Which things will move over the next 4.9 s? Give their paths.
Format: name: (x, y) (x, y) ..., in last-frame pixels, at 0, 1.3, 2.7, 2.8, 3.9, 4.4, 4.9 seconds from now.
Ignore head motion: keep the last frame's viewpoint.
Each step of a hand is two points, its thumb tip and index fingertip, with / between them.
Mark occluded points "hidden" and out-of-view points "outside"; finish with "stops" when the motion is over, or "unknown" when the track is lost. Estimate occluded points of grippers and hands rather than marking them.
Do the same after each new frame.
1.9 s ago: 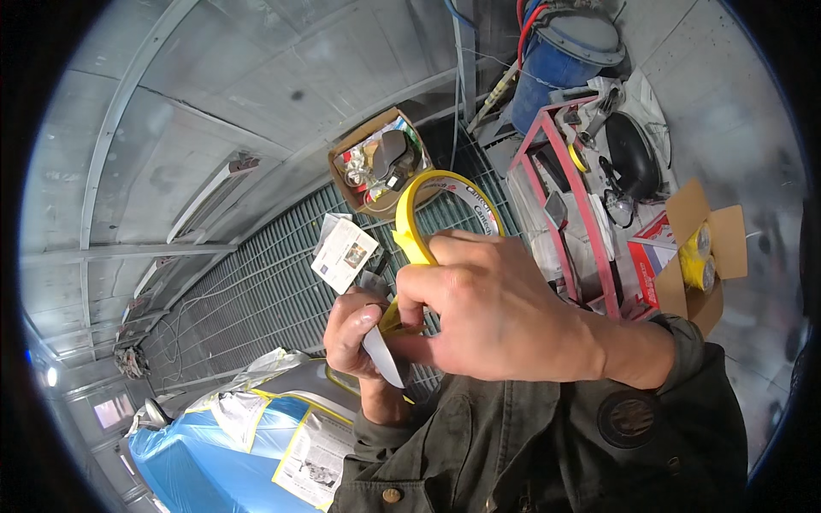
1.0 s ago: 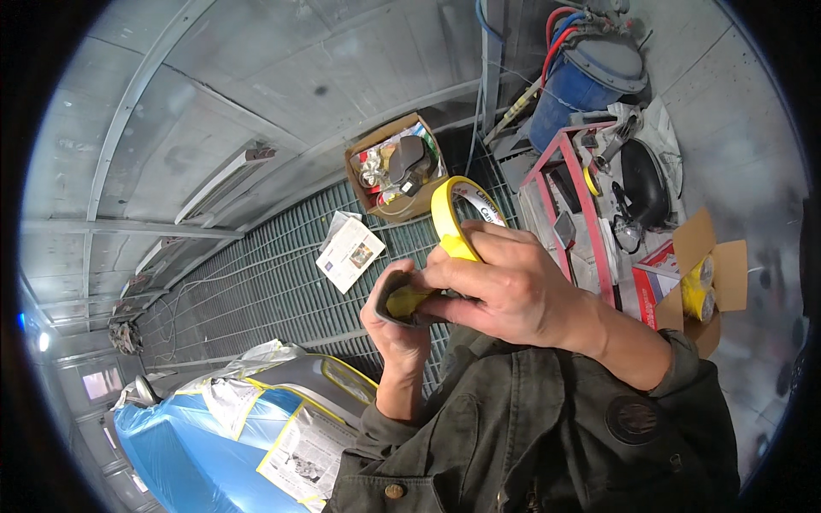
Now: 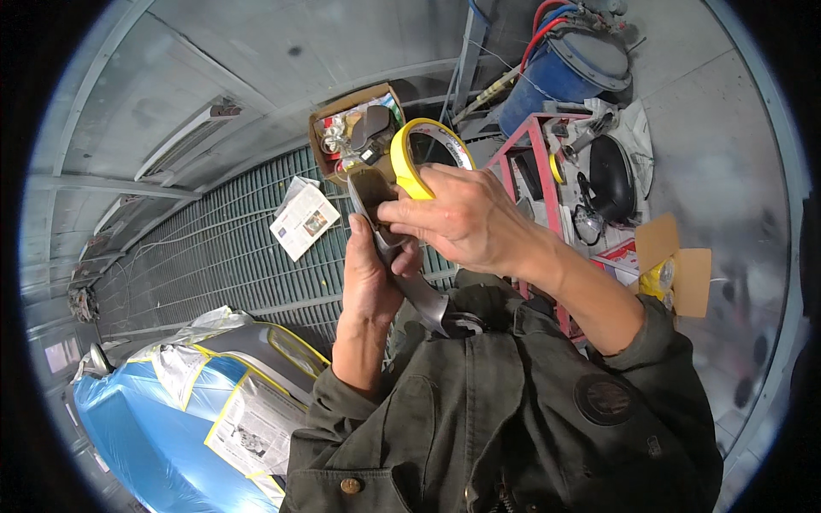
silver car door handle: (391, 250) (416, 218) (357, 236) (360, 241) (375, 203) (358, 249) (365, 227)
yellow masking tape roll: (432, 163) (480, 183) (435, 186) (414, 195) (492, 132) (434, 102) (466, 137)
left hand: (342, 216)/(402, 212) (447, 242)/(404, 184) (333, 261)/(377, 187) (345, 270)/(374, 188) (387, 246)/(375, 174) (331, 208)/(386, 189) (329, 183)/(379, 203)
right hand: (406, 228)/(394, 213) (466, 196)/(459, 201) (404, 203)/(410, 225) (404, 203)/(410, 236) (437, 187)/(429, 153) (363, 156)/(364, 147) (402, 230)/(383, 180)

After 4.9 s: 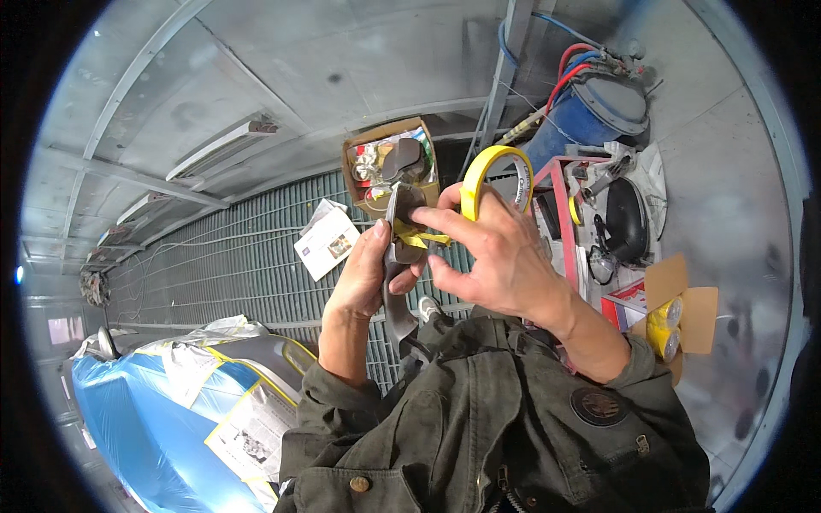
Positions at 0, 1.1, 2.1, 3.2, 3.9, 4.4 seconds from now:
silver car door handle: (402, 256) (422, 274) (311, 271) (349, 345) (331, 316) (285, 309)
yellow masking tape roll: (496, 186) (485, 244) (355, 181) (371, 167) (349, 158) (299, 263)
left hand: (374, 215)/(415, 236) (416, 244)/(423, 263) (292, 256)/(309, 261) (331, 347)/(345, 338) (339, 300)/(336, 308) (295, 288)/(296, 282)
right hand: (437, 262)/(425, 218) (435, 267)/(439, 252) (340, 198)/(341, 201) (371, 183)/(372, 182) (341, 157)/(344, 160) (298, 279)/(314, 284)

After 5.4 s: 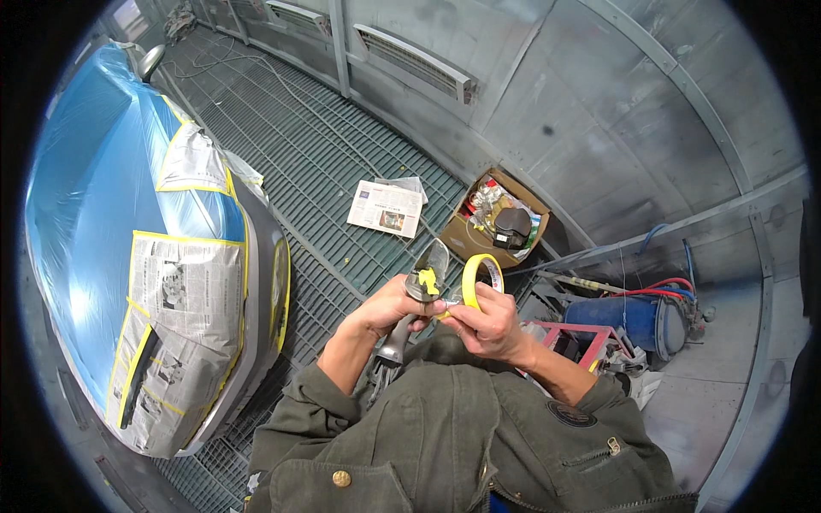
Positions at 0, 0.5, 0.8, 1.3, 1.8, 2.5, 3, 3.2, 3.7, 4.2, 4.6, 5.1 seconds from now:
silver car door handle: (413, 301) (413, 286) (436, 284) (434, 295) (386, 257) (433, 280) (451, 286) (454, 295) (436, 265) (439, 267) (482, 294) (540, 336)
yellow masking tape roll: (482, 282) (491, 271) (487, 278) (466, 296) (489, 278) (499, 284) (485, 301) (490, 290) (477, 300) (478, 287) (507, 320) (545, 360)
left hand: (445, 307)/(436, 304) (441, 284)/(439, 286) (445, 294)/(433, 290) (439, 300)/(441, 294) (407, 242)/(403, 233) (453, 289)/(461, 281) (459, 308)/(458, 306) (450, 310)/(440, 304) (444, 277)/(444, 274) (447, 278)/(451, 272) (488, 307)/(488, 305) (539, 353)/(545, 339)
right hand: (448, 320)/(454, 314) (454, 295)/(462, 287) (457, 303)/(464, 300) (454, 300)/(459, 306) (510, 245)/(494, 258) (499, 253)/(491, 253) (474, 311)/(467, 322) (469, 314)/(463, 314) (466, 267)/(457, 279) (475, 267)/(468, 278) (501, 312)/(496, 309) (547, 351)/(542, 348)

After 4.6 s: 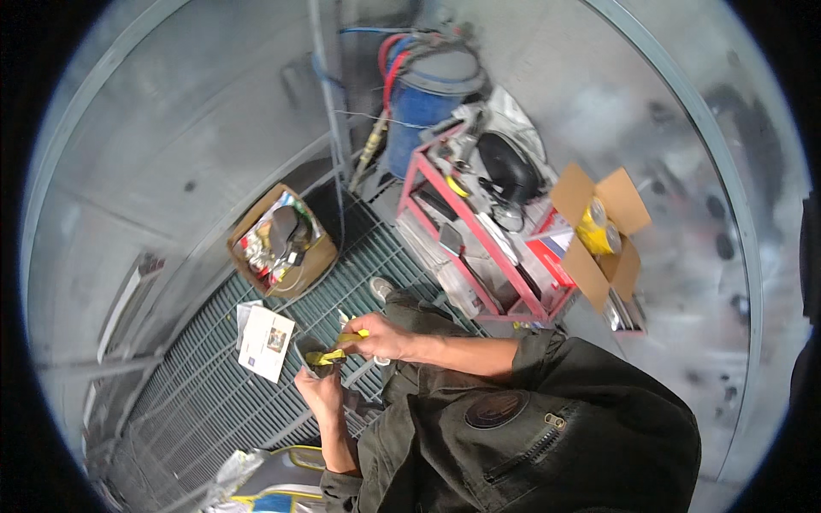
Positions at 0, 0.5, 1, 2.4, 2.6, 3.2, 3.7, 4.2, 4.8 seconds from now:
silver car door handle: (321, 363) (379, 299) (380, 259) (352, 338) (355, 341) (360, 344) (356, 343) (357, 339) (353, 336)
yellow masking tape roll: (353, 339) (414, 288) (513, 286) (389, 330) (389, 328) (360, 301) (344, 298) (343, 295) (353, 299)
left hand: (335, 358)/(334, 356) (400, 302)/(387, 287) (398, 250)/(379, 243) (362, 356)/(348, 327) (365, 362)/(348, 330) (379, 370)/(355, 332) (369, 349)/(358, 330) (365, 343)/(358, 325) (359, 345)/(354, 324)
right hand: (340, 350)/(340, 347) (402, 289)/(397, 290) (534, 265)/(529, 272) (389, 347)/(391, 344) (393, 340)/(394, 334) (386, 340)/(377, 337) (362, 342)/(352, 339) (363, 335)/(354, 335) (354, 326)/(354, 315)

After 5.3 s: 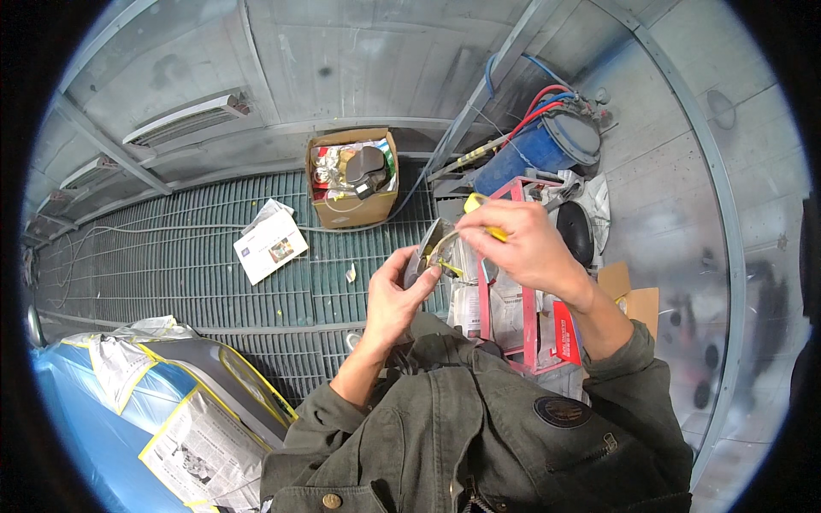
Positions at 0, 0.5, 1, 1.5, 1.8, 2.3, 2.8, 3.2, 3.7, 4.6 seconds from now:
silver car door handle: (425, 258) (375, 273) (391, 272) (402, 271) (406, 271) (394, 286) (399, 288) (382, 274) (402, 263) (433, 263)
yellow masking tape roll: (486, 219) (471, 241) (471, 262) (465, 277) (451, 276) (461, 267) (441, 273) (459, 256) (465, 238) (509, 288)
left hand: (435, 271)/(428, 252) (411, 272)/(409, 256) (426, 283)/(421, 273) (433, 290)/(425, 288) (424, 285)/(420, 284) (427, 291)/(419, 280) (412, 291)/(412, 283) (408, 272)/(409, 260) (430, 275)/(428, 258) (453, 266)/(449, 256)
right hand: (469, 235)/(467, 229) (460, 259)/(456, 253) (458, 282)/(451, 275) (457, 294)/(453, 288) (444, 276)/(434, 285) (447, 289)/(451, 286) (426, 281)/(423, 285) (443, 260)/(440, 265) (456, 259)/(455, 251) (520, 276)/(522, 275)

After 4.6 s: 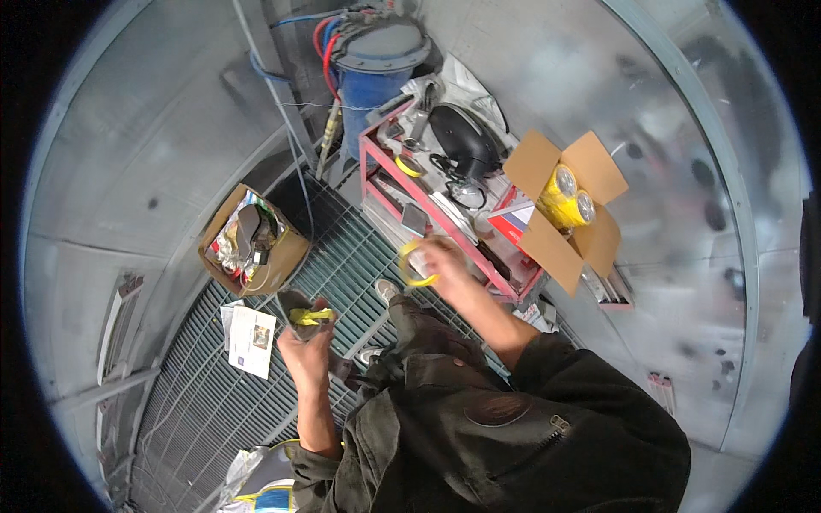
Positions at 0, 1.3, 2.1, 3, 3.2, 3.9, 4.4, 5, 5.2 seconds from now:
silver car door handle: (312, 328) (311, 315) (307, 312) (233, 353) (172, 380) (277, 357) (284, 360) (286, 368) (285, 378)
yellow masking tape roll: (418, 263) (301, 275) (307, 261) (321, 283) (302, 316) (275, 320) (280, 324) (251, 297) (240, 298)
left hand: (330, 316)/(323, 305) (342, 326)/(315, 308) (315, 324)/(319, 315) (251, 361)/(194, 350) (193, 386)/(130, 378) (285, 368)/(300, 356) (295, 372)/(310, 366) (297, 376)/(309, 367) (301, 389)/(305, 375)
right hand: (419, 244)/(423, 240) (310, 328)/(310, 319) (304, 317)/(283, 277) (305, 315)/(300, 301) (292, 346)/(290, 336) (279, 369)/(279, 351) (285, 369)/(280, 350) (293, 362)/(267, 364) (291, 370)/(263, 371)

